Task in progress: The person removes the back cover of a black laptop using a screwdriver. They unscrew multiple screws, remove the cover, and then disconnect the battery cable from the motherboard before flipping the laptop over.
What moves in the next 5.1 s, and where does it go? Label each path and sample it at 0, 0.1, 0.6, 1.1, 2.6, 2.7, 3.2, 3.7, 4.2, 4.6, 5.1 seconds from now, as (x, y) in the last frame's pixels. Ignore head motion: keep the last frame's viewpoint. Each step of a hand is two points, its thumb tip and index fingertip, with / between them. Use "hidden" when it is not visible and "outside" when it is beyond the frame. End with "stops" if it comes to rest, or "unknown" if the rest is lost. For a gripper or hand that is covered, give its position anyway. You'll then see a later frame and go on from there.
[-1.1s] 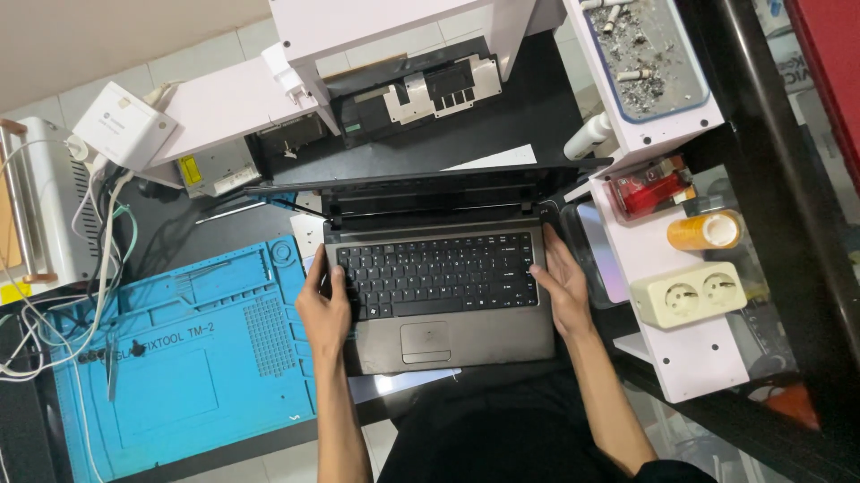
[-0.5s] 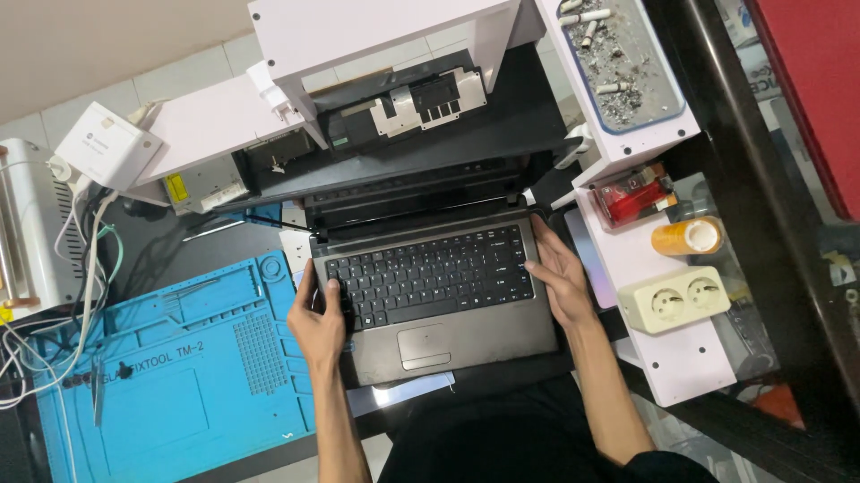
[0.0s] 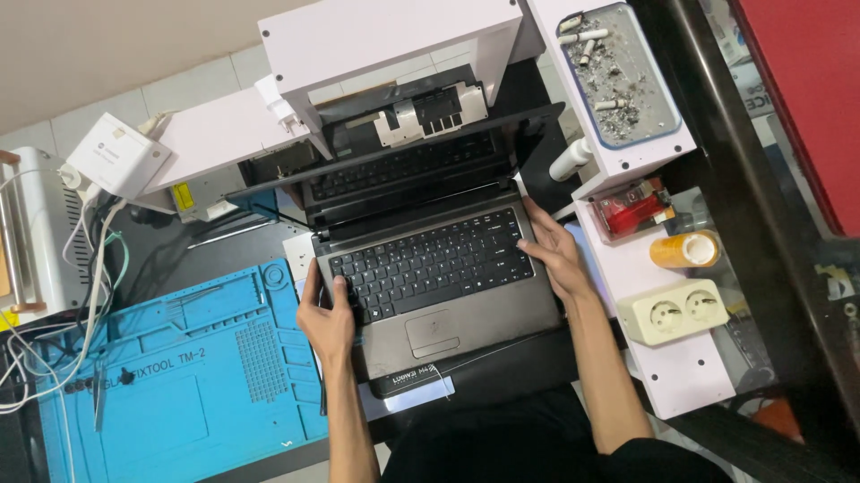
left hand: (340, 279)/(316, 259) (340, 279)/(314, 259) (341, 280)/(317, 257) (345, 296)/(321, 279) (336, 290)/(317, 267) (335, 289)/(316, 266) (341, 289)/(316, 267) (348, 289)/(314, 267) (350, 289)/(316, 270) (347, 290)/(317, 275) (338, 294)/(323, 272)
right hand: (519, 246)/(524, 200) (520, 247)/(525, 201) (519, 242)/(526, 202) (528, 249)/(533, 222) (528, 274)/(545, 249) (528, 281)/(542, 264) (519, 283)/(546, 272) (516, 282)/(545, 270) (517, 281)/(547, 270) (523, 274)/(548, 266) (553, 262)/(549, 269)

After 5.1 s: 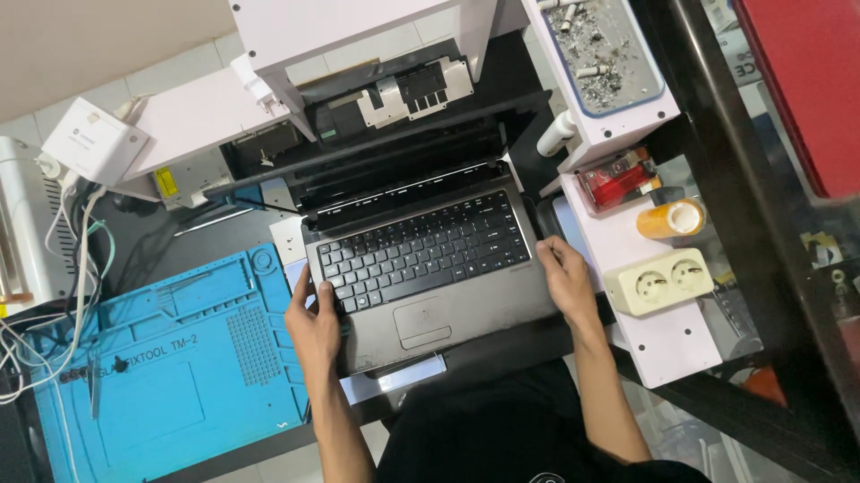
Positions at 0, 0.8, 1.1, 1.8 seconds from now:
laptop top cover with keyboard: (426, 271) (432, 301) stops
left hand: (323, 284)/(307, 263) (322, 314)/(301, 285) (318, 328)/(295, 303) (326, 324)/(311, 304)
right hand: (540, 245)/(536, 253) (535, 282)/(528, 251) (543, 278)/(529, 254) (522, 277)/(537, 247)

